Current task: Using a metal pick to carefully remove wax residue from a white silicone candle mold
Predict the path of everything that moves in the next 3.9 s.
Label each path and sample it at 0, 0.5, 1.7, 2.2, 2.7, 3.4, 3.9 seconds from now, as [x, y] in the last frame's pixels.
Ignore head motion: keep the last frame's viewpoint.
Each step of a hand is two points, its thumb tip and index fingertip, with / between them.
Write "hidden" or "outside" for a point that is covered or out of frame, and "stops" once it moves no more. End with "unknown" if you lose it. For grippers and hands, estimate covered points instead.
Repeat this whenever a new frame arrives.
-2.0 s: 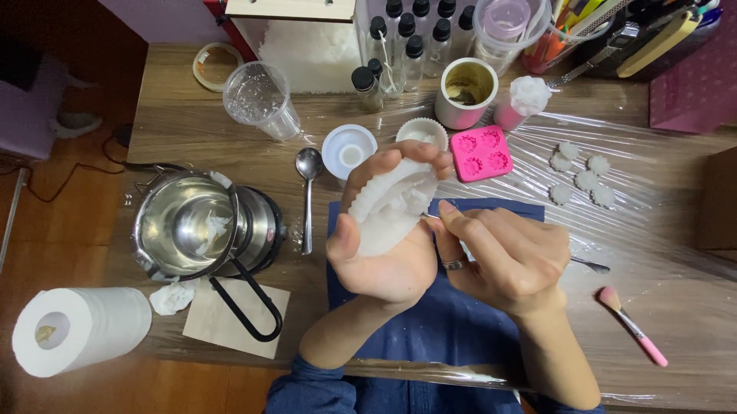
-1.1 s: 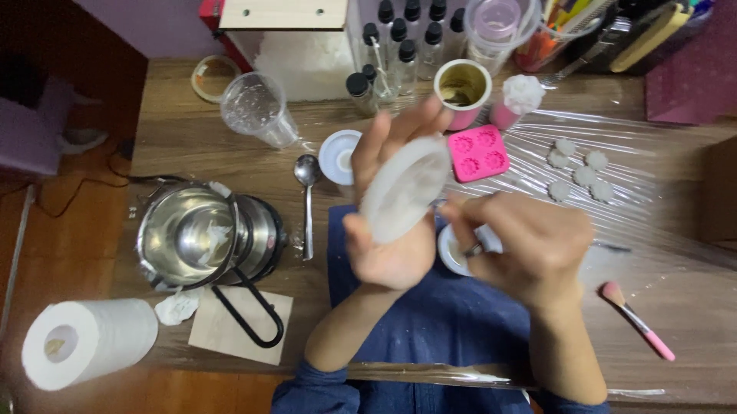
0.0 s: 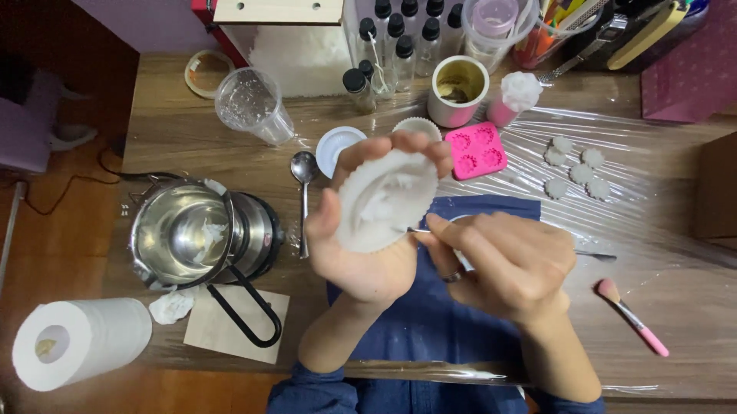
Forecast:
white fluted silicone mold: [386, 201] [398, 203] [390, 209] [370, 225] [386, 220] [415, 203] [392, 207]
thin metal pick: [511, 244] [543, 236] [519, 242] [503, 244] [516, 237] [551, 235] [519, 239]
left hand: [330, 195]/[387, 154] [355, 201]/[403, 157] [350, 206]/[400, 167] [314, 241]/[361, 190] [323, 251]/[368, 176] [383, 187]/[430, 156] [348, 203]/[396, 168]
right hand: [424, 233]/[441, 237] [466, 200]/[475, 215] [438, 222]/[445, 218] [425, 228]/[430, 228] [431, 224]/[441, 233] [467, 206]/[475, 216] [445, 217]/[451, 220]

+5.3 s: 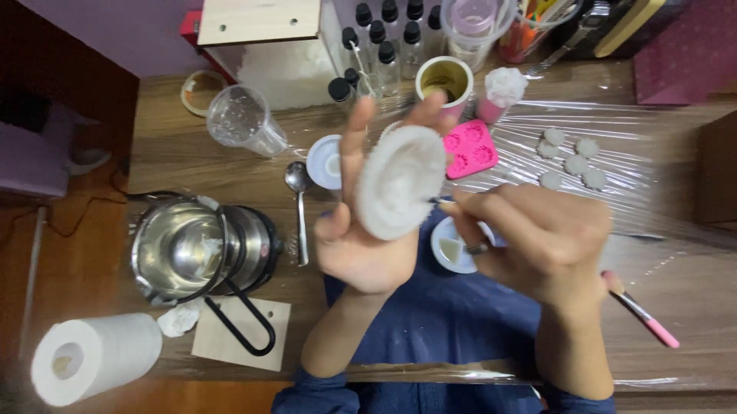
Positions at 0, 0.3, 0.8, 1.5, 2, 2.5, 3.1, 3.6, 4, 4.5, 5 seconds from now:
white fluted silicone mold: [401, 182] [403, 197] [396, 207] [373, 218] [356, 221] [340, 227] [401, 180] [364, 203] [352, 203] [366, 185] [367, 195]
thin metal pick: [544, 220] [565, 224] [544, 227] [511, 244] [499, 251] [479, 262] [562, 225] [507, 235] [480, 243] [513, 227] [537, 227]
left hand: [346, 213]/[372, 105] [369, 184]/[416, 143] [372, 197]/[409, 160] [332, 221]/[370, 178] [306, 227]/[347, 181] [282, 245]/[320, 193] [326, 184]/[399, 118] [309, 206]/[344, 162] [294, 210]/[333, 168] [311, 187]/[347, 125] [311, 194]/[358, 142]
right hand: [454, 201]/[463, 207] [461, 205]/[483, 220] [453, 207]/[458, 195] [429, 215]/[450, 241] [417, 225]/[425, 234] [410, 264]/[401, 235] [472, 194]/[481, 210] [428, 212]/[435, 211] [419, 230]/[402, 218] [436, 198]/[448, 215] [455, 190]/[464, 206]

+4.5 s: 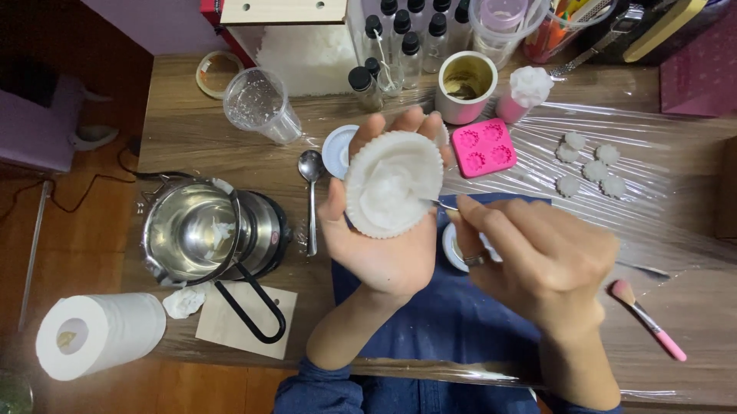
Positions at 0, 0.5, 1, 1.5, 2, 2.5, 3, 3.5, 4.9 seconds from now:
white fluted silicone mold: [394, 184] [397, 194] [407, 197] [383, 199] [375, 204] [365, 205] [422, 177] [394, 190] [423, 177]
thin metal pick: [544, 237] [569, 239] [562, 240] [527, 258] [517, 258] [505, 260] [577, 228] [538, 246] [578, 235]
left hand: [337, 182]/[378, 121] [339, 190]/[392, 139] [359, 196]/[415, 147] [335, 197]/[385, 154] [317, 208]/[369, 160] [305, 209]/[351, 158] [361, 165]/[419, 93] [335, 172]/[392, 135] [369, 181]/[397, 93]
right hand: [464, 202]/[475, 219] [484, 194]/[492, 212] [473, 204]/[475, 208] [443, 222]/[444, 220] [438, 224]/[441, 228] [425, 231]/[431, 236] [491, 185]/[496, 206] [452, 211]/[456, 223] [492, 201]/[494, 216]

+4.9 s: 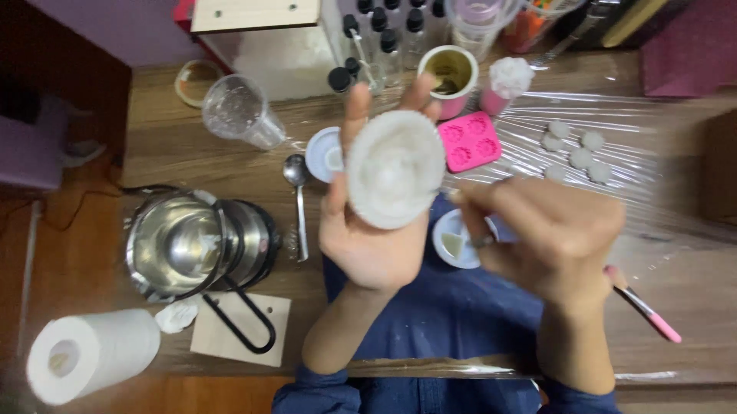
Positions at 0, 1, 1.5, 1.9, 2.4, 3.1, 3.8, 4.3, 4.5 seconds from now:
white fluted silicone mold: [395, 169] [375, 194] [364, 199] [360, 201] [355, 204] [348, 201] [414, 200] [415, 195] [411, 193]
thin metal pick: [553, 219] [528, 235] [515, 236] [512, 238] [508, 240] [492, 246] [584, 229] [564, 220] [556, 218]
left hand: [339, 177]/[363, 85] [327, 178]/[372, 138] [312, 193]/[355, 148] [306, 201]/[348, 152] [296, 211]/[338, 162] [283, 212]/[322, 160] [372, 168]/[435, 142] [373, 151]/[434, 135] [373, 151]/[431, 130]
right hand: [467, 189]/[470, 204] [442, 202]/[454, 223] [433, 206]/[444, 223] [427, 209]/[438, 221] [423, 212]/[432, 219] [418, 222]/[434, 244] [474, 228]/[478, 202] [519, 204]/[433, 204] [522, 211]/[433, 198]

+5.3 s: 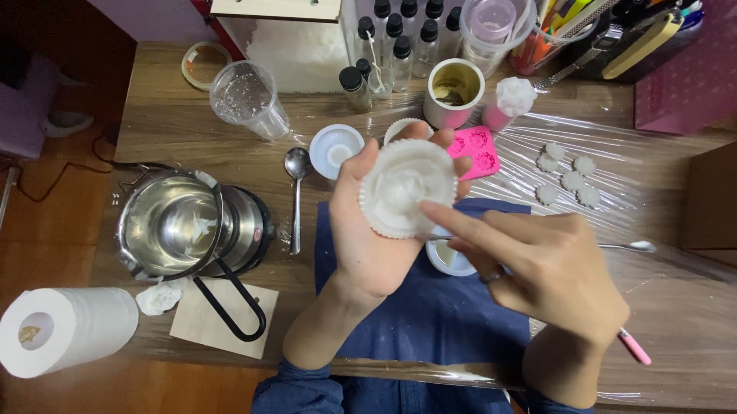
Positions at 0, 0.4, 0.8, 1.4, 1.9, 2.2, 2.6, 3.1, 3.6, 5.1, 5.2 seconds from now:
white fluted silicone mold: [408, 189] [426, 196] [410, 185] [404, 180] [409, 181] [408, 180] [390, 174] [390, 181] [393, 178] [330, 105] [333, 106]
thin metal pick: [541, 240] [542, 241] [522, 230] [509, 236] [513, 232] [518, 232] [556, 237] [495, 235] [482, 237] [219, 212] [228, 202]
left hand: [373, 144]/[426, 130] [398, 154]/[449, 141] [377, 146]/[427, 127] [372, 144]/[418, 122] [381, 143]/[425, 123] [381, 146]/[422, 124] [356, 139]/[397, 115] [353, 154]/[397, 127] [355, 154]/[397, 123] [290, 88]/[314, 55] [294, 89]/[317, 55]
right hand: [462, 241]/[428, 210] [501, 231]/[424, 217] [483, 223]/[414, 207] [479, 231]/[415, 195] [470, 207]/[416, 184] [480, 229]/[424, 183] [526, 256]/[448, 194] [455, 234]/[392, 201] [453, 242]/[397, 191] [129, 238]/[185, 248] [132, 231]/[189, 237]

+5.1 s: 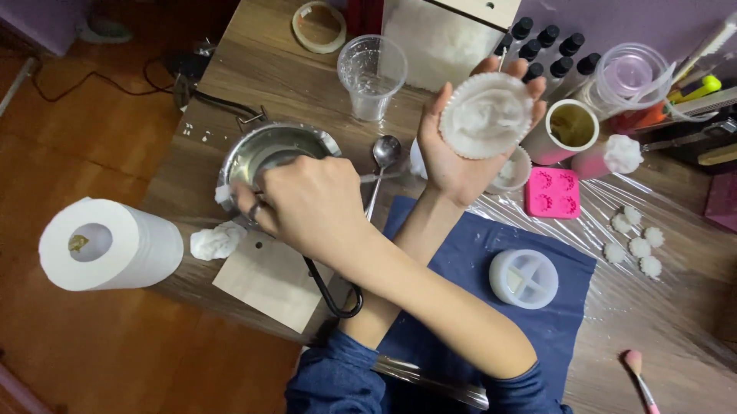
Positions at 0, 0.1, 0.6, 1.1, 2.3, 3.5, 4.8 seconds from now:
white fluted silicone mold: [486, 115] [492, 117] [498, 120] [512, 141] [526, 162] [536, 167] [516, 163]
thin metal pick: [332, 184] [343, 176] [385, 172] [589, 160] [602, 185] [641, 172] [629, 189]
left hand: [449, 86]/[498, 63] [456, 88]/[504, 64] [463, 91]/[512, 70] [489, 99]/[508, 115] [511, 114]/[560, 108] [528, 127]/[563, 102] [500, 122]/[540, 93]
right hand: [241, 184]/[286, 210] [246, 177]/[293, 199] [264, 194]/[320, 184] [512, 126]/[500, 95] [564, 150]/[526, 162] [543, 153]/[552, 146] [566, 133]/[557, 143]

